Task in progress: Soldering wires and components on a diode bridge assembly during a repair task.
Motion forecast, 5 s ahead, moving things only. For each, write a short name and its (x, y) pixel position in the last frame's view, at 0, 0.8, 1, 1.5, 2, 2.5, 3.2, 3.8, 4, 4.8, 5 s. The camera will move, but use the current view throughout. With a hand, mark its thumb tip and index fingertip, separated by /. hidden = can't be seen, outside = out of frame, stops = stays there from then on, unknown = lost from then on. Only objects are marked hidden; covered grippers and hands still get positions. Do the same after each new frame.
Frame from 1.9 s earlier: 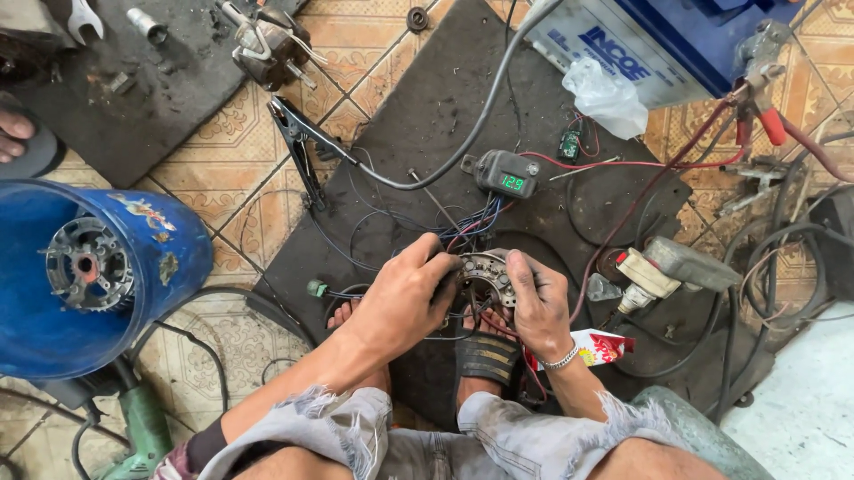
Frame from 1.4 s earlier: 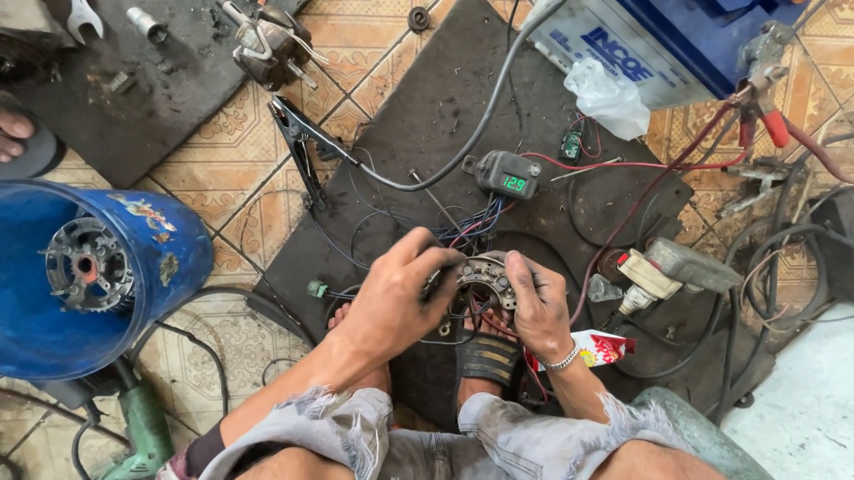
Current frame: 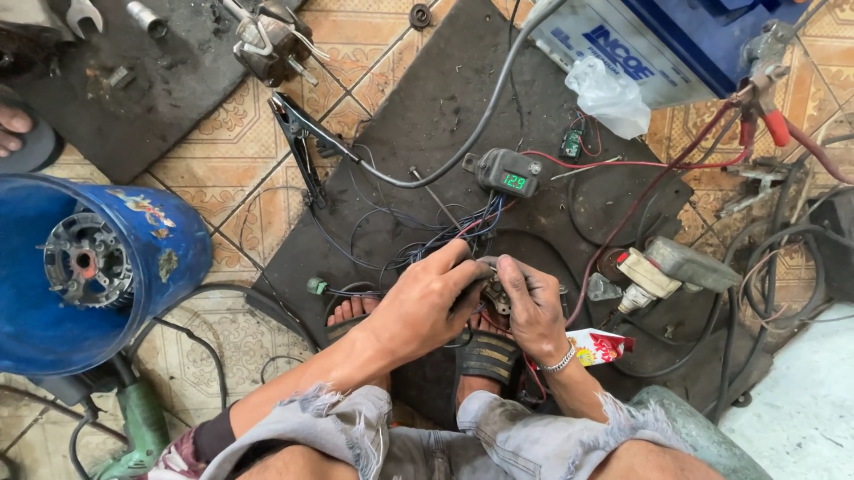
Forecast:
horseshoe-shaped diode bridge: (494, 285) (495, 288) (496, 284) (490, 273) (487, 275) (488, 271) (483, 272) (480, 272) (479, 272) (485, 271) (487, 270)
left hand: (480, 288)/(486, 272) (479, 289)/(487, 276) (472, 289)/(482, 276) (454, 281)/(463, 267) (454, 279)/(461, 265) (449, 280)/(457, 267) (441, 266)/(447, 261) (444, 266)/(451, 265) (445, 269)/(453, 270) (447, 274)/(455, 267) (449, 280)/(456, 270)
right hand: (506, 259)/(477, 268) (507, 264)/(480, 269) (507, 256)/(484, 287) (521, 241)/(505, 293) (517, 253)/(513, 304) (532, 242)/(504, 271) (530, 240)/(508, 275) (532, 251)/(498, 253) stops

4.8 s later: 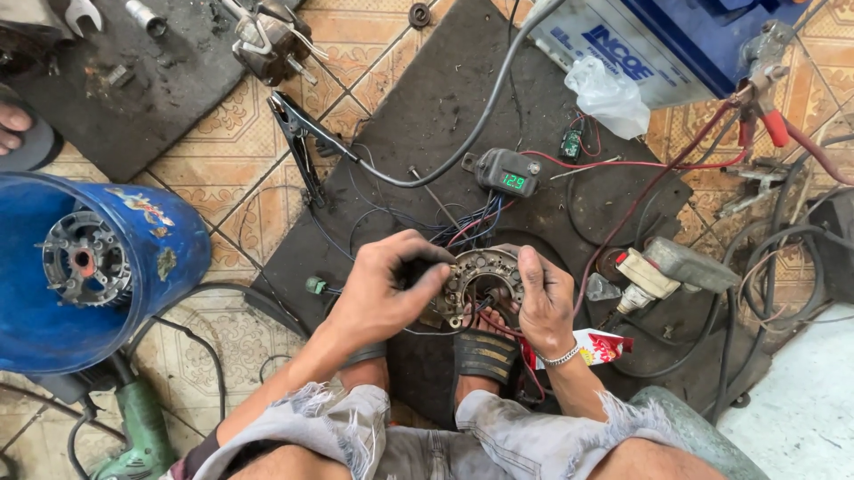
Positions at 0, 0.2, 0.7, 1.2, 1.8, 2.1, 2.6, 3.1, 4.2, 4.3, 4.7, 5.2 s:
horseshoe-shaped diode bridge: (483, 269) (485, 268) (483, 268) (486, 269) (493, 279) (491, 283) (485, 263) (490, 251) (472, 255) stops
left hand: (444, 273)/(452, 266) (446, 279)/(454, 269) (444, 270)/(451, 258) (454, 273)/(461, 263) (470, 283)/(478, 271) (476, 284)/(481, 273) (425, 238)/(431, 221) (444, 251)/(452, 259) (442, 263)/(450, 255) (446, 270)/(449, 256) (428, 260)/(445, 244) (438, 260)/(442, 246)
right hand: (523, 248)/(493, 261) (524, 251)/(494, 256) (519, 250)/(494, 277) (517, 257)/(490, 267) (508, 254)/(483, 277) (503, 259)/(477, 270) (538, 235)/(502, 261) (556, 254)/(506, 236) (506, 264)/(504, 262) (503, 264)/(504, 263) (507, 260)/(511, 262) (496, 264)/(500, 268)

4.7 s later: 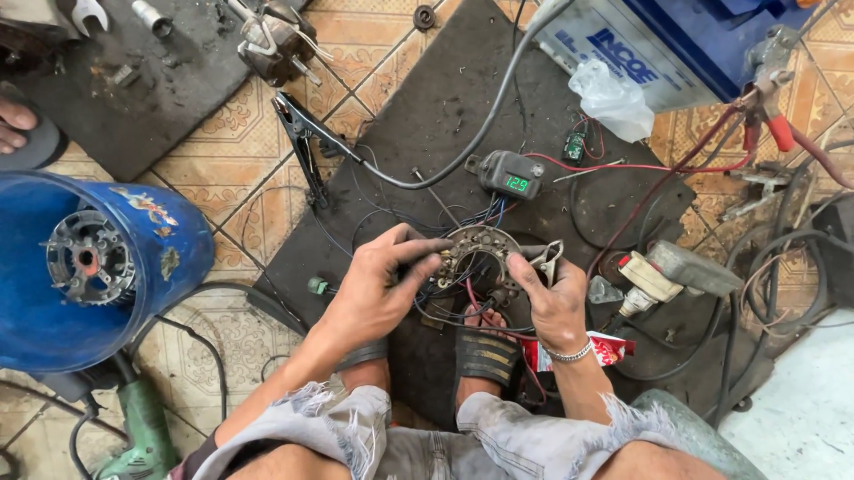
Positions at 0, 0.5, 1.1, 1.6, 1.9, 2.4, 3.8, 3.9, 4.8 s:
horseshoe-shaped diode bridge: (479, 247) (476, 250) (473, 251) (479, 255) (474, 255) (463, 259) (467, 274) stops
metal alligator clip: (547, 261) (541, 263) (540, 262) (522, 255) (522, 256) (519, 261) (517, 280) (517, 282) (528, 285)
left hand: (431, 259)/(449, 244) (442, 259)/(446, 246) (435, 252)/(448, 238) (459, 255)/(467, 246) (453, 257)/(460, 247) (457, 260)/(461, 264) (452, 263)/(461, 255) (451, 263)/(463, 255) (453, 269)/(463, 263)
right hand: (510, 261)/(514, 263) (499, 264)/(503, 269) (513, 257)/(511, 265) (512, 250)/(509, 276) (510, 255)/(505, 277) (502, 262)/(498, 279) (489, 285)/(481, 274) (486, 288)/(478, 279) (502, 290)/(488, 287)

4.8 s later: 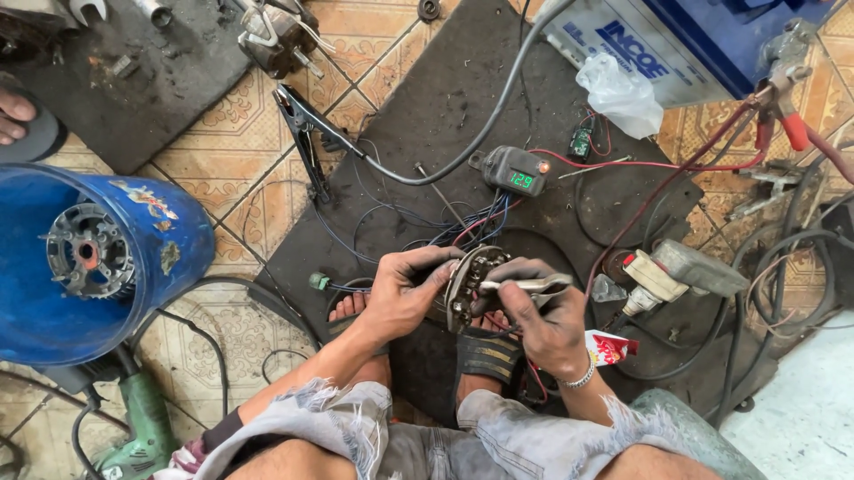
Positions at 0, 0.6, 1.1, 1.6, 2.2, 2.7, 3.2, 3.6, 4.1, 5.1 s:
horseshoe-shaped diode bridge: (468, 277) (468, 281) (463, 288) (469, 274) (474, 279) (471, 272) (486, 255) (506, 220) (500, 223) (488, 233)
metal alligator clip: (532, 284) (529, 283) (530, 289) (561, 267) (554, 269) (599, 258) (566, 263) (583, 263) (577, 268) (521, 262)
left hand: (456, 267)/(466, 260) (458, 267)/(468, 261) (454, 269)/(465, 262) (454, 265)/(465, 257) (462, 272)/(468, 261) (455, 267)/(464, 257) (457, 252)/(466, 241) (466, 267)/(465, 244) (463, 258)/(467, 249) (450, 257)/(460, 254)
right hand: (506, 289)/(491, 285) (496, 284)/(488, 283) (496, 285)/(487, 282) (533, 256)/(523, 255) (521, 257)/(517, 258) (578, 245)/(565, 252) (535, 254)/(523, 251) (562, 239)/(552, 240) (553, 242)/(543, 242) (491, 266)/(492, 249)

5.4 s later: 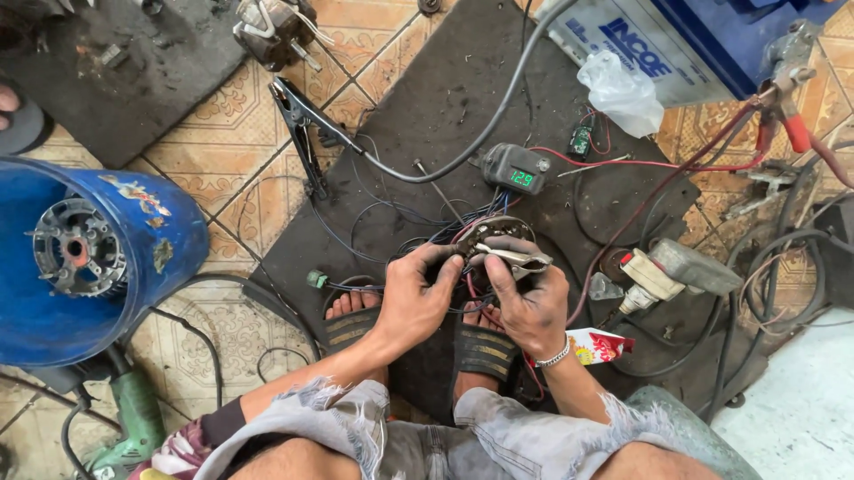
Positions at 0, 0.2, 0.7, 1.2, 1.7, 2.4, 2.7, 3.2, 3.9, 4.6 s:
horseshoe-shaped diode bridge: (491, 233) (492, 235) (477, 225) (484, 228) (483, 228) (477, 222) (476, 222) (476, 225) stops
metal alligator clip: (518, 259) (516, 262) (586, 257) (564, 248) (559, 247) (553, 262) stops
left hand: (456, 260)/(465, 256) (455, 261)/(465, 258) (436, 253)/(447, 253) (447, 256)/(455, 256) (448, 256)/(457, 260) (437, 248)/(444, 244) (435, 247)/(443, 243) (438, 247)/(448, 249) stops
right hand: (488, 259)/(487, 242) (488, 259)/(483, 246) (551, 254)/(548, 245) (532, 242)/(529, 235) (528, 242)/(526, 235) (514, 259)/(510, 256) (518, 262)/(514, 262) (511, 263)/(507, 259) (511, 266)/(506, 263) (521, 262)/(518, 251)

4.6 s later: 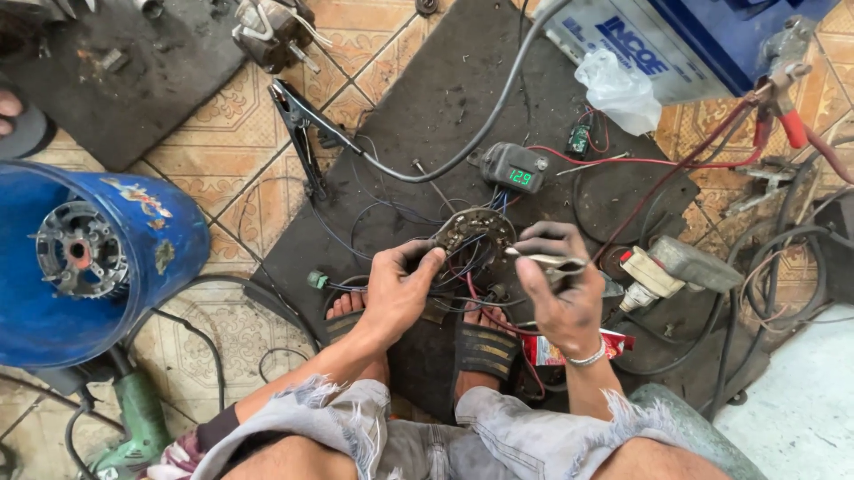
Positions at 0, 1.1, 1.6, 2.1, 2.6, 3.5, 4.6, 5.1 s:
horseshoe-shaped diode bridge: (471, 227) (479, 241) (476, 241) (473, 242) (471, 244) (483, 240) (477, 237) (468, 221)
metal alligator clip: (550, 261) (558, 246) (536, 243) (533, 244) (530, 243) (565, 237) (545, 245) (546, 254)
left hand: (437, 252)/(445, 252) (448, 261)/(454, 259) (450, 261)/(458, 260) (449, 263)/(456, 261) (447, 262)/(455, 261) (443, 259)/(453, 264) (440, 256)/(449, 270) (432, 249)/(439, 258)
right hand: (520, 260)/(516, 248) (527, 238)/(524, 232) (504, 240)/(501, 236) (500, 239)/(498, 236) (496, 240)/(496, 236) (539, 229)/(527, 228) (515, 243)/(511, 241) (514, 251)/(506, 247)

